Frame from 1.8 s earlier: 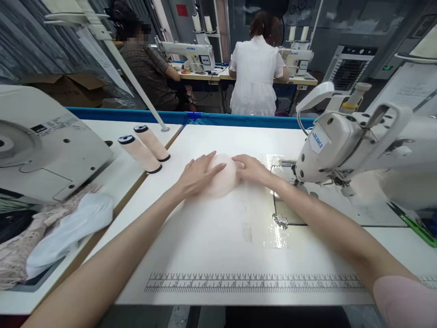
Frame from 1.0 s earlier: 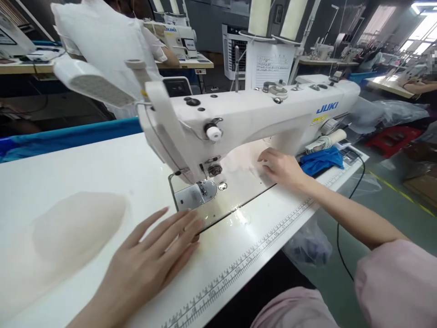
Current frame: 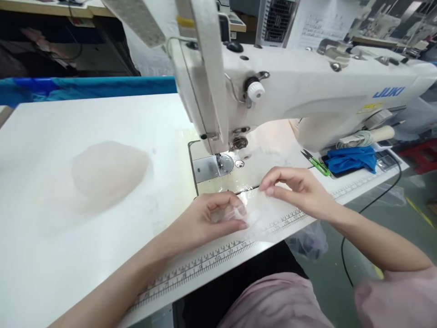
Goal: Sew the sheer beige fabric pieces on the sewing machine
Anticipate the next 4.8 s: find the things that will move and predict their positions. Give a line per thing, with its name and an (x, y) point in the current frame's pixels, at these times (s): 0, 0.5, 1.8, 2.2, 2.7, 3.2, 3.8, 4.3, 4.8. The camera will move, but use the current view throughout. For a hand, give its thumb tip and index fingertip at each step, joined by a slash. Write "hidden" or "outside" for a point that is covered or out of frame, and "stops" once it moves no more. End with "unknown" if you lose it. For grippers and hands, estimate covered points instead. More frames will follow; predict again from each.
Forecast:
sheer beige fabric piece: (259, 210) (224, 225) (228, 201) (226, 200) (228, 199) (228, 200) (228, 201) (226, 209) (224, 193)
left hand: (248, 223)/(244, 215) (203, 206)/(203, 228) (225, 192)/(212, 200) (223, 191)/(221, 192) (223, 192)/(222, 194) (223, 192)/(223, 195) (227, 195)/(223, 195) (225, 196)/(228, 198) (224, 194)/(215, 182)
right hand: (265, 190)/(260, 192) (254, 257)/(240, 269) (233, 190)/(233, 189) (235, 191)/(229, 187) (235, 192)/(230, 187) (235, 191)/(232, 191) (237, 188)/(230, 192) (239, 201)/(235, 209) (229, 180)/(224, 184)

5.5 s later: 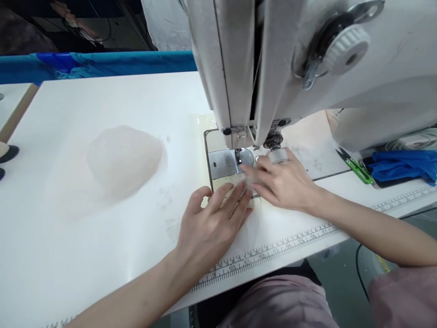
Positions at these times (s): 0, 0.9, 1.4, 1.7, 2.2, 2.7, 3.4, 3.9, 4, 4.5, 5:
sheer beige fabric piece: (250, 193) (251, 193) (251, 191) (250, 189) (249, 186) (248, 184) (250, 170) (250, 171) (250, 171) (247, 185) (244, 183)
left hand: (246, 203)/(250, 193) (244, 190)/(246, 175) (243, 186)/(247, 172) (243, 186)/(246, 172) (242, 187)/(247, 170) (234, 197)/(235, 201) (238, 175)/(246, 173) (234, 175)/(245, 175) (239, 176)/(245, 179) (247, 203)/(247, 201) (241, 208)/(251, 193)
right hand: (252, 182)/(246, 167) (259, 172)/(252, 168) (259, 172)/(256, 171) (259, 171)/(252, 165) (264, 171)/(255, 169) (273, 191)/(272, 199) (263, 166)/(257, 167) (260, 168)/(259, 171) (259, 167)/(256, 168) (262, 188)/(258, 193) (258, 192)/(257, 196)

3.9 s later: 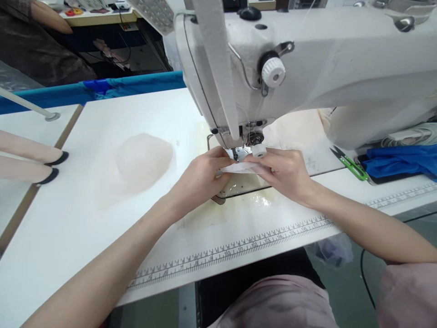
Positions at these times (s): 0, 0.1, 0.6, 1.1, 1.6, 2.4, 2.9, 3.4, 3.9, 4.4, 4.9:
sheer beige fabric piece: (242, 168) (242, 168) (240, 180) (238, 178) (238, 170) (236, 163) (234, 167) (236, 168) (235, 164) (234, 161) (232, 160)
left hand: (228, 171)/(240, 172) (232, 171)/(239, 176) (239, 195)/(241, 195) (235, 200)/(244, 188) (230, 185)/(240, 173) (232, 171)/(239, 166) (235, 179)/(241, 177) (229, 185)/(242, 176) (230, 178)/(240, 169) (230, 175)/(237, 169) (229, 171)/(236, 166)
right hand: (247, 163)/(251, 167) (247, 162)/(248, 165) (254, 182)/(251, 188) (249, 185)/(250, 190) (250, 170)/(245, 177) (242, 166)/(241, 164) (246, 174)/(243, 178) (250, 175)/(244, 184) (250, 170)/(244, 175) (247, 172)/(242, 173) (245, 170)/(240, 169)

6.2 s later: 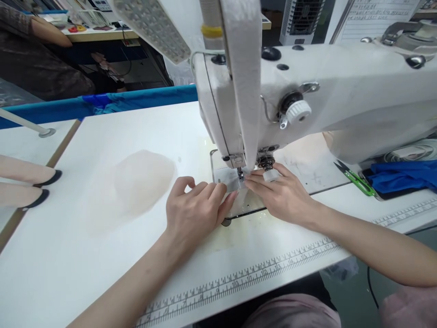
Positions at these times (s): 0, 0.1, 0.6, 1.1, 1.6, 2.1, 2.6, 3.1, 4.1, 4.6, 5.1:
sheer beige fabric piece: (236, 182) (236, 185) (244, 189) (245, 189) (243, 189) (242, 188) (244, 191) (243, 189) (242, 183) (241, 182) (240, 178)
left hand: (231, 191)/(223, 196) (231, 191)/(227, 192) (239, 197)/(244, 189) (246, 203)/(247, 186) (247, 203)/(246, 186) (249, 221)/(246, 206) (242, 211)/(248, 197) (241, 215)/(248, 200) (242, 208)/(246, 195) (243, 207)/(243, 191) (242, 198)/(242, 184)
right hand: (262, 186)/(245, 184) (259, 191)/(241, 191) (257, 188)/(253, 188) (254, 188)/(250, 186) (254, 188)/(252, 186) (258, 196)/(252, 198) (257, 201)/(252, 203) (257, 203)/(253, 207) (256, 198)/(247, 195) (253, 195)/(247, 189) (251, 191)/(248, 184)

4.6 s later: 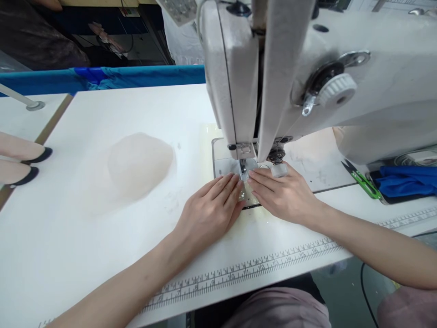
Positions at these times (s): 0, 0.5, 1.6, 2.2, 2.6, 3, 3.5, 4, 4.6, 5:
sheer beige fabric piece: (244, 174) (243, 171) (228, 175) (239, 188) (253, 212) (247, 213) stops
left hand: (244, 200)/(245, 184) (244, 191)/(245, 177) (235, 192)/(225, 183) (236, 190)/(235, 193) (254, 209)/(243, 194) (245, 203)/(240, 204) (242, 200)/(247, 200) (241, 201)/(248, 195) (241, 204)/(242, 204) (241, 203)/(241, 205)
right hand: (255, 189)/(248, 183) (253, 184)/(251, 177) (292, 179)/(276, 198) (255, 204)/(242, 174) (247, 203)/(248, 205) (254, 200)/(250, 200) (255, 202)/(251, 195) (256, 202)/(251, 197) (260, 203)/(247, 201) (261, 205)/(252, 204)

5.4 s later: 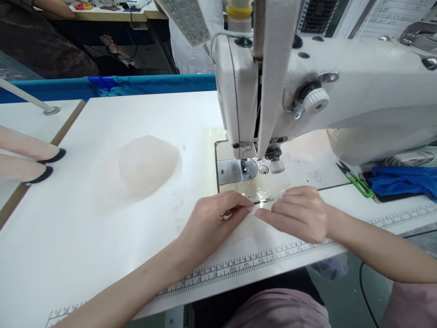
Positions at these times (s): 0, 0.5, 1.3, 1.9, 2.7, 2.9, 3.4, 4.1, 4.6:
sheer beige fabric piece: (253, 219) (251, 198) (255, 193) (253, 192) (251, 185) (251, 185) (248, 183) (250, 176) (248, 184)
left hand: (249, 208)/(253, 211) (248, 198)/(246, 186) (244, 195)/(252, 186) (242, 197)/(256, 184) (243, 196)/(253, 183) (243, 194)/(252, 181) (243, 195)/(250, 184) (246, 178)/(250, 189) (244, 197)/(253, 190)
right hand: (265, 215)/(265, 222) (253, 183)/(250, 187) (266, 172)/(265, 162) (256, 183)/(255, 175) (256, 181)/(254, 172) (256, 180)/(255, 172) (257, 199)/(257, 194) (261, 182)/(253, 183) (263, 189)/(257, 193)

